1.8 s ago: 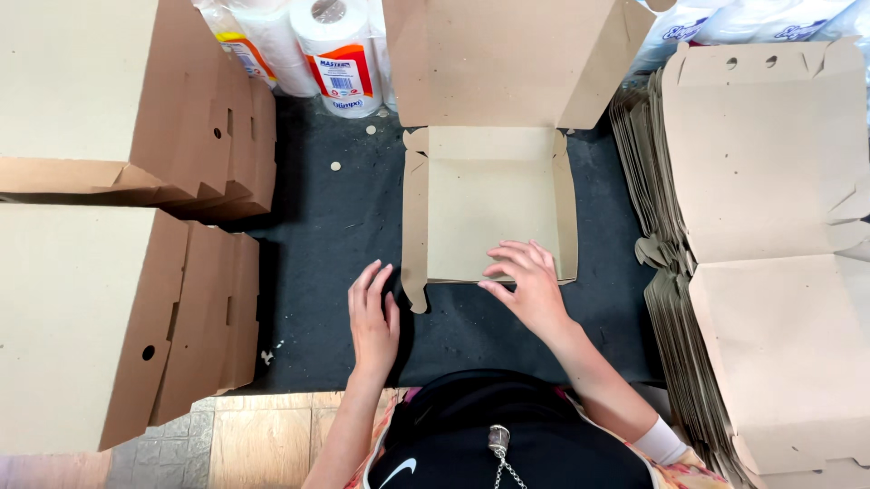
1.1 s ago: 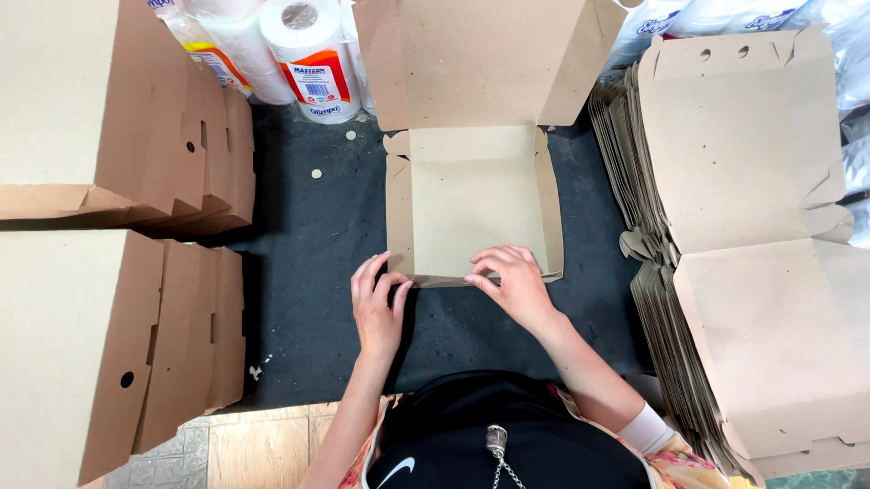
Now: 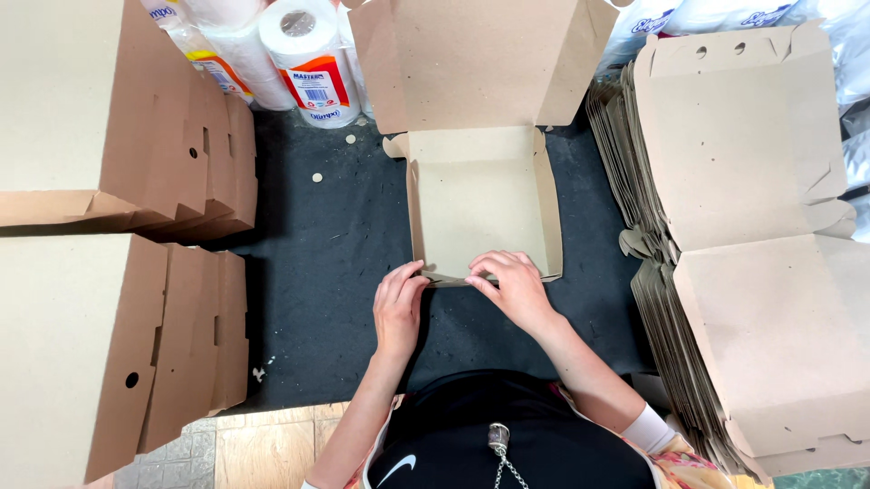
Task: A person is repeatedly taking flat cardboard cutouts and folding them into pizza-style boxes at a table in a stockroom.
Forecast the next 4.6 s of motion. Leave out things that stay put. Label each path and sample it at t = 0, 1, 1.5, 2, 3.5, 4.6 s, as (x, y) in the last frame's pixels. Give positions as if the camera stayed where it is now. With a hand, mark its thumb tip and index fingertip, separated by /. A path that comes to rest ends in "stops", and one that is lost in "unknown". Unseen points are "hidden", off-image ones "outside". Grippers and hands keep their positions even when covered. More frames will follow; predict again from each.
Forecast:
brown cardboard pizza box: (476, 143) (471, 161) (523, 169) (556, 184) (542, 183) (522, 189)
left hand: (424, 281)/(427, 281) (373, 290)/(367, 283) (457, 318)/(473, 285) (442, 290)/(457, 259) (443, 281)/(456, 251) (412, 259)/(409, 258)
right hand: (468, 279)/(473, 280) (545, 137)/(574, 121) (642, 206)/(641, 206) (635, 248)/(644, 240) (527, 247)/(532, 248) (542, 264)/(550, 253)

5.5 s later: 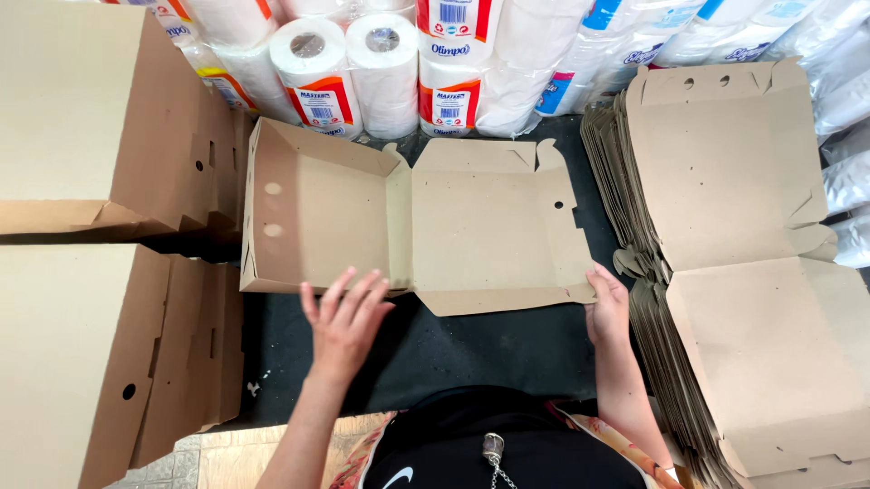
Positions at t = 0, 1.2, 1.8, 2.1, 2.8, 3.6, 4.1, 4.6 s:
brown cardboard pizza box: (421, 224) (420, 210) (406, 212) (404, 213) (477, 221) (440, 175) (399, 188) (397, 205)
left hand: (389, 302)/(387, 281) (457, 282)/(459, 279) (466, 289)/(463, 288) (472, 285)/(465, 285) (486, 102)/(477, 74) (304, 124)/(299, 123) (287, 254)/(282, 249) (319, 277)/(253, 295)
right hand: (590, 273)/(583, 257) (548, 282)/(551, 280) (569, 265)/(579, 252) (560, 268)/(563, 252) (623, 287)/(654, 229) (535, 295)/(527, 272) (481, 316)/(478, 290) (493, 276)/(500, 281)

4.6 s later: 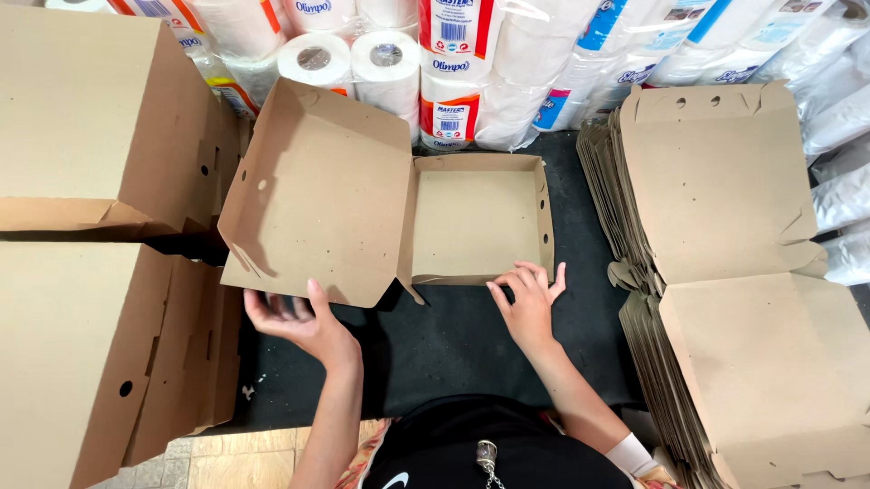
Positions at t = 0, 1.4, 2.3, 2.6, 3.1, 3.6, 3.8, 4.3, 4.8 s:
brown cardboard pizza box: (394, 211) (397, 214) (398, 208) (402, 210) (465, 230) (488, 223) (483, 223) (475, 222) (474, 222)
left hand: (315, 279)/(250, 295) (412, 281)/(406, 283) (413, 280)/(410, 276) (418, 280)/(414, 277) (408, 332)/(420, 311) (427, 296)/(428, 298) (425, 313)/(425, 293) (327, 311)/(327, 311) (330, 311)/(328, 308)
right hand: (487, 283)/(494, 288) (494, 283)/(493, 285) (491, 272)/(504, 267) (498, 271)/(512, 265) (584, 270)/(588, 266) (543, 291)/(538, 285) (465, 322)/(454, 310) (463, 296)/(454, 292) (461, 291)/(454, 286)

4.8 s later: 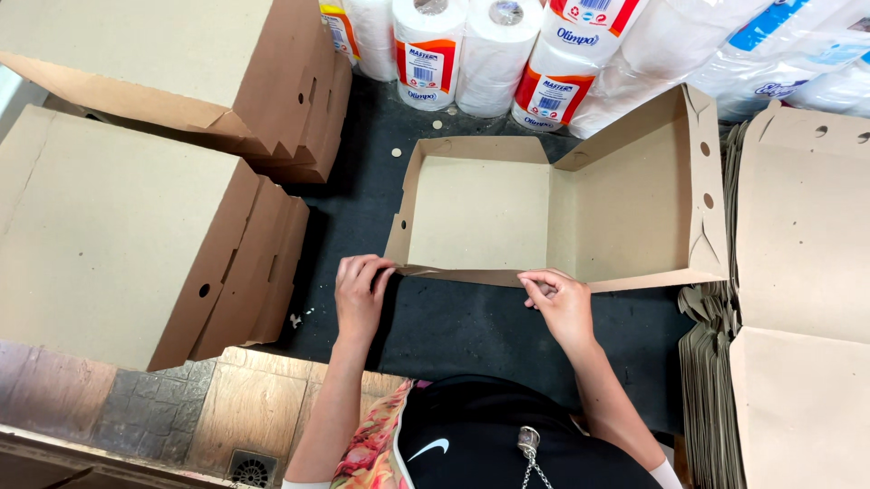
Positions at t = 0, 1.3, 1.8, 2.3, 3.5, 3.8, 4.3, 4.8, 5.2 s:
brown cardboard pizza box: (560, 215) (561, 211) (563, 209) (571, 202) (552, 203) (544, 200) (537, 199) (534, 202) (534, 208)
left hand: (391, 269)/(391, 266) (402, 265)/(396, 270) (413, 265)/(407, 269) (420, 236)/(393, 223) (457, 244)/(475, 205) (464, 264)/(447, 212) (450, 225)/(445, 219) (455, 244)/(444, 230) (459, 250)/(454, 235)
right hand: (527, 282)/(521, 274) (523, 286)/(517, 279) (523, 287)/(517, 280) (523, 283)/(518, 278) (638, 281)/(619, 262) (621, 281)/(625, 258) (620, 271)/(615, 257) (596, 277)/(605, 262) (593, 276)/(598, 268)

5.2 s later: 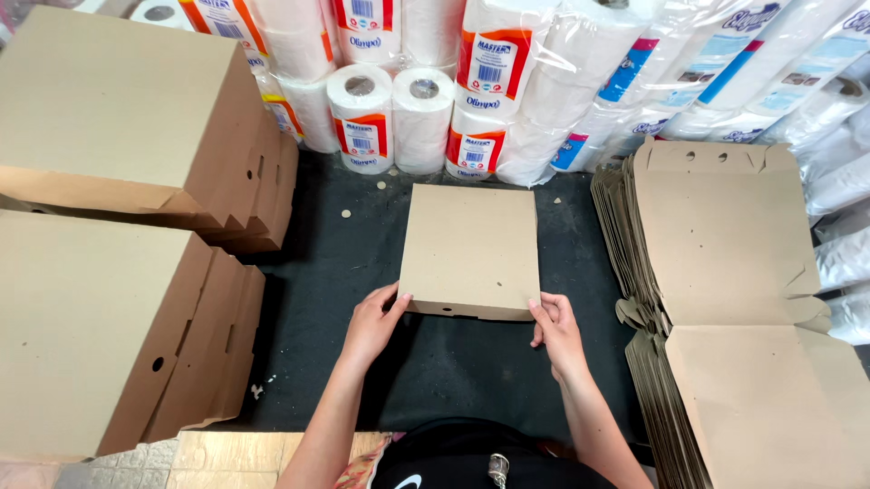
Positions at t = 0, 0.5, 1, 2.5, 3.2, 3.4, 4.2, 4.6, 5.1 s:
brown cardboard pizza box: (470, 249) (364, 189) (20, 346) (70, 330) stops
brown cardboard pizza box cutout: (741, 326) (741, 326) (741, 326) (741, 326) (741, 326) (762, 329) (752, 317) (758, 365) (726, 314)
left hand: (408, 295)/(402, 283) (339, 380)/(268, 337) outside (465, 372)/(474, 345) (723, 471)/(746, 457) (714, 460)/(719, 455) (785, 415)/(803, 402) (666, 225)/(651, 209) (524, 292)/(520, 273)
right hand: (532, 301)/(538, 295) (503, 247)/(498, 235) (231, 275)/(223, 266) (546, 355)/(543, 330) outside outside outside outside outside

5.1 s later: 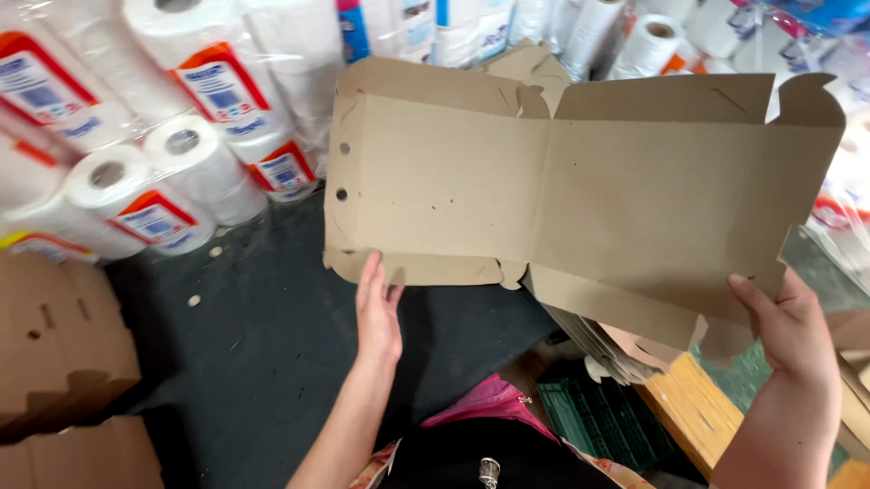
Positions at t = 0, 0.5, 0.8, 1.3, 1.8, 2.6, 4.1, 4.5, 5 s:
brown cardboard pizza box cutout: (544, 190) (375, 194) (327, 219) (319, 215) stops
left hand: (380, 269)/(375, 252) (362, 376)/(367, 351) (307, 386)/(319, 348) (335, 384)/(319, 347) (369, 343)/(368, 346) (389, 334)/(388, 323) (294, 390)/(283, 362) (297, 375)/(291, 379) (320, 355)/(318, 357)
right hand: (737, 280)/(739, 262) (455, 91)/(438, 85) (334, 78)/(331, 78) (328, 96)/(316, 63) (467, 205)/(460, 198) (457, 285)/(459, 281) (361, 340)/(353, 324) (353, 336)/(358, 333) (353, 339)/(356, 336)

